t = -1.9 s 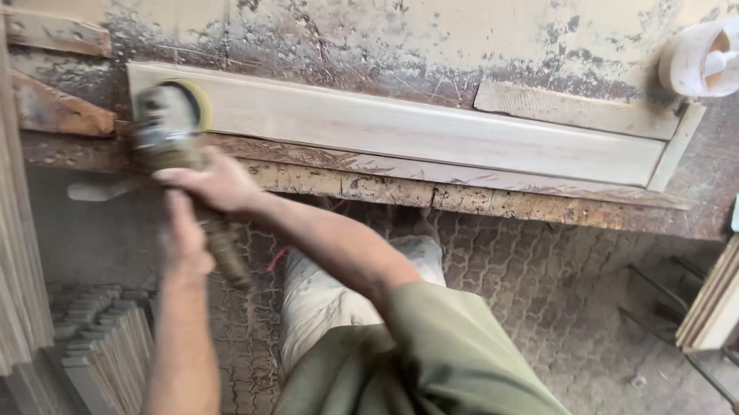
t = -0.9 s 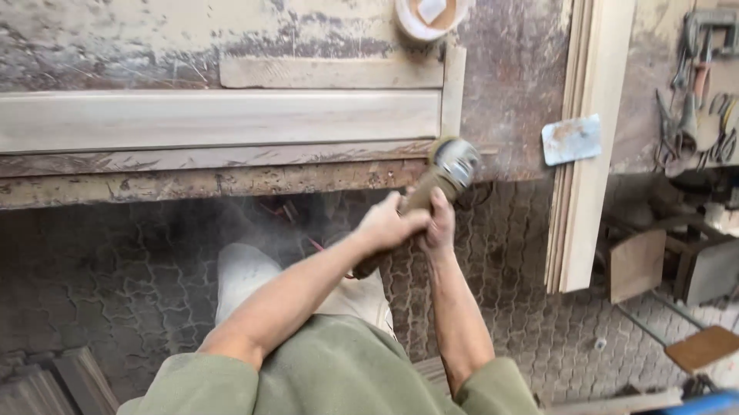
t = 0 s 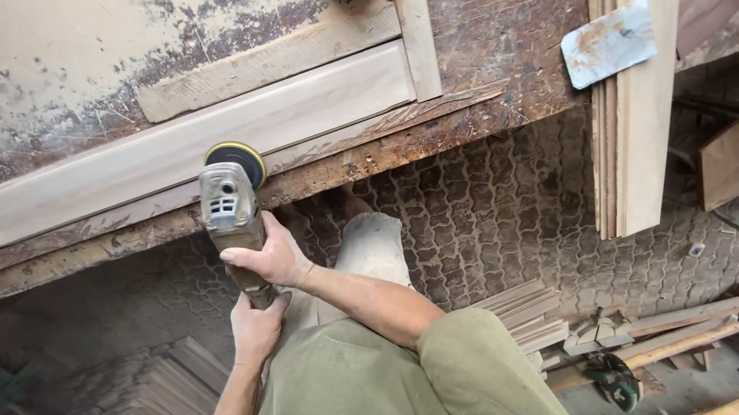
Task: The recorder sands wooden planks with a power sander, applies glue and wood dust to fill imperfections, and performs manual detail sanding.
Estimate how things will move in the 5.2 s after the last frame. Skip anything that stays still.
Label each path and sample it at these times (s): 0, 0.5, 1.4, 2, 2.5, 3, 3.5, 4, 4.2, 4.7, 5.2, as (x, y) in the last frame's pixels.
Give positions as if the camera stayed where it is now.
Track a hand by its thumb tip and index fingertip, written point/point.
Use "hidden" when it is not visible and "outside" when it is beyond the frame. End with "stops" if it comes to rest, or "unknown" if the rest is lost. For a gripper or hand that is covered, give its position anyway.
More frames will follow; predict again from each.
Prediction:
olive power sander with yellow-rimmed disc: (237, 225) (304, 191) (381, 153) (303, 179) (278, 182) (206, 225) (493, 150) (528, 32) (507, 41) (512, 79) (512, 79)
pale wooden plank: (162, 156) (162, 156) (162, 156) (162, 156) (162, 156) (162, 156) (162, 156) (91, 167) (95, 197) (215, 213) outside
left hand: (284, 299)/(274, 294) (319, 258)/(319, 270) (372, 223)/(356, 223) (312, 251)/(309, 256) (289, 259)/(290, 260) (261, 294)/(257, 292) (368, 224)/(348, 204) (159, 145)/(135, 143) (152, 162)/(131, 176) (231, 276)/(219, 243) outside
right hand: (230, 257)/(242, 225) (293, 212)/(293, 187) (363, 168)/(354, 161) (288, 204)/(292, 179) (237, 206)/(250, 178) (181, 284)/(213, 236) (459, 175)/(464, 159) (489, 43)/(556, 20) (459, 67)/(498, 42) (190, 197)/(211, 199) (80, 271)/(83, 243)

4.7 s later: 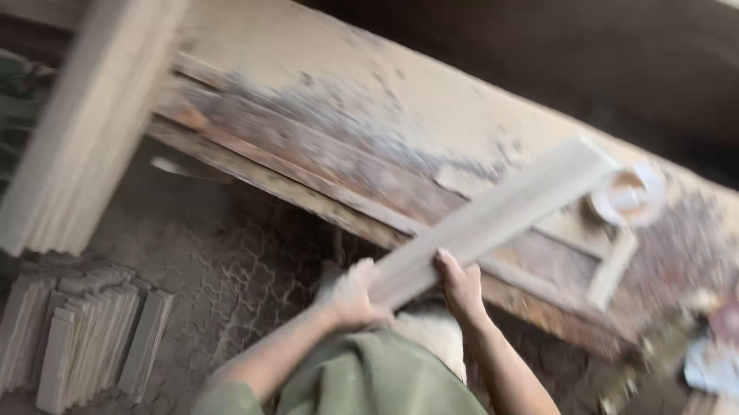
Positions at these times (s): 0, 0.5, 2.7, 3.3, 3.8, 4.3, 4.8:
olive power sander with yellow-rimmed disc: (658, 346) (658, 346) (658, 346) (658, 346) (658, 346) (658, 346) (632, 337)
pale wooden plank: (421, 263) (129, 175) hidden hidden hidden hidden hidden
pale wooden plank: hidden hidden outside (412, 208) (357, 166) (353, 167) (373, 182)
left hand: (394, 310)/(379, 272) (184, 182)/(159, 165) (391, 267)/(385, 249) (340, 166)/(350, 160) (311, 166)/(313, 172) (334, 177)/(320, 155) (399, 257)/(393, 249)
right hand: (435, 249)/(435, 256) (303, 215)/(313, 197) outside (473, 284)/(493, 244) (440, 241)/(450, 216) (460, 244)/(481, 222) (600, 321)/(643, 348)

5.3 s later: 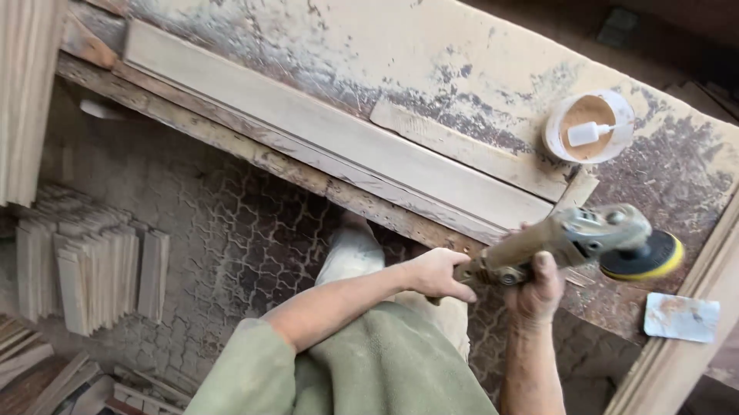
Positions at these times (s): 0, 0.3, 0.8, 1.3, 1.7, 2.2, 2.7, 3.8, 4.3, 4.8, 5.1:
olive power sander with yellow-rimmed disc: (554, 242) (432, 205) (243, 147) (117, 106) (148, 105) (419, 213) (469, 217) (348, 180) (464, 230) (123, 124) (166, 141)
left hand: (470, 310)/(462, 289) (388, 286)/(393, 264) (211, 177)/(242, 162) (80, 116)/(128, 107) (121, 118)/(153, 124) (403, 232)/(402, 226) (460, 233)/(444, 233) (337, 203)/(330, 192) (460, 243)/(443, 236) (99, 134)/(132, 150) (132, 146)/(178, 158)
right hand: (543, 254)/(544, 225) (419, 219)/(411, 194) (232, 154)/(228, 153) (91, 115)/(116, 107) (104, 99)/(133, 100) (413, 210)/(414, 208) (470, 222)/(452, 210) (331, 179)/(337, 170) (479, 230)/(460, 216) (78, 115)/(101, 114) (131, 136)/(161, 138)

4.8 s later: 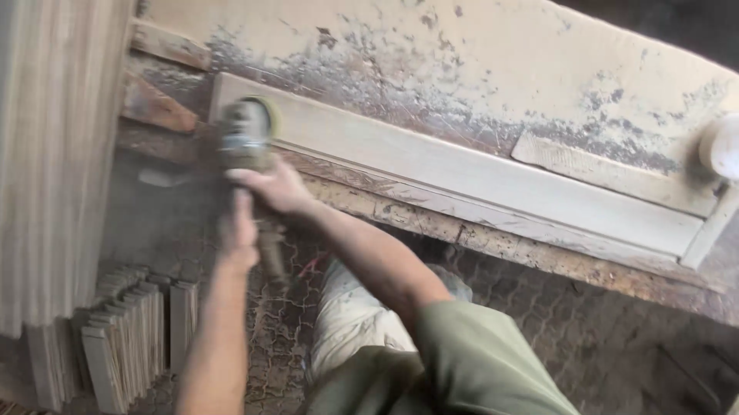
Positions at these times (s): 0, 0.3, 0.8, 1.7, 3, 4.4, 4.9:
olive power sander with yellow-rimmed disc: (252, 173) (322, 194) (592, 266) (274, 191) outside hidden hidden
pale wooden plank: (445, 168) (445, 168) (445, 168) (445, 168) (445, 168) (502, 181) (513, 205)
left hand: (240, 192)/(258, 200) (314, 214)/(329, 210) (619, 293)/(589, 285) (274, 197)/(277, 223) outside/(735, 406) (528, 206)/(521, 160) (550, 220)/(500, 186)
right hand: (227, 176)/(236, 166) (300, 199)/(310, 190) (614, 274)/(596, 261) (255, 202)/(259, 189) outside unknown

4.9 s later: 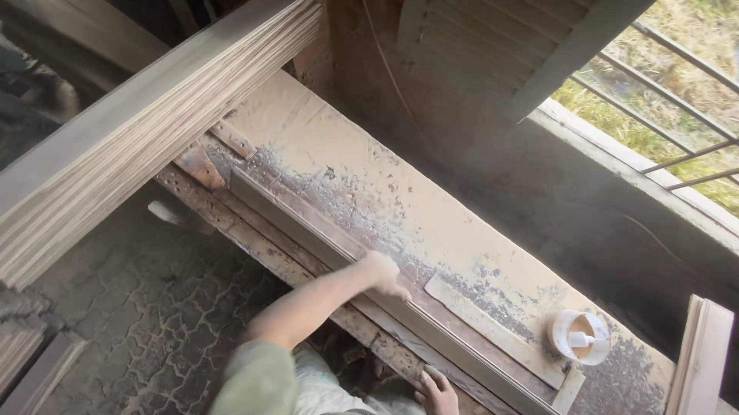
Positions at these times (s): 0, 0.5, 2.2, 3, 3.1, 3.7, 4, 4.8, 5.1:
pale wooden plank: (387, 297) (348, 308) hidden hidden hidden hidden hidden hidden hidden
pinkish-brown wooden plank: (707, 360) (707, 360) (707, 360) outside outside outside (516, 260) (377, 261) (383, 258)
left hand: (406, 305)/(381, 278) (352, 323)/(348, 294) unknown
right hand: (427, 376)/(426, 371) (409, 325)/(403, 319) outside outside outside outside outside outside outside

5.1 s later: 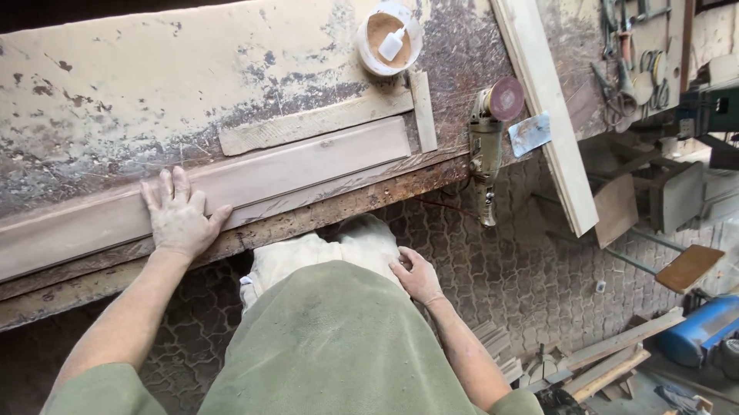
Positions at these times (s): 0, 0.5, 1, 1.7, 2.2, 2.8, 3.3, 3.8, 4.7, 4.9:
pinkish-brown wooden plank: (173, 198) (218, 183) (219, 203) stops
small white glue bottle: (391, 45) (391, 45) (402, 69) (311, 190) (314, 199) (316, 199) (270, 202) (253, 201) (222, 199) (223, 195)
light blue sandpaper piece: (530, 134) (530, 134) (530, 134) (530, 134) (530, 134) (530, 134) (530, 134) (530, 134) (561, 133) (435, 154)
left hand: (228, 210)/(199, 200) (242, 200)/(203, 200) (428, 85)/(429, 70) (331, 175)/(316, 162) (317, 191)/(309, 194) (320, 188)/(312, 199) (275, 187)/(271, 201) (255, 187)/(263, 187) (234, 185)/(221, 177) (232, 177)/(232, 183)
right hand: (393, 269)/(401, 251) (464, 214)/(473, 199) (486, 165)/(519, 139) (440, 142)/(440, 127) (364, 87)/(366, 87) (350, 149)/(351, 149) (312, 166)/(304, 160) (454, 165)/(460, 151) (570, 142)/(581, 144) (439, 161)/(442, 152)

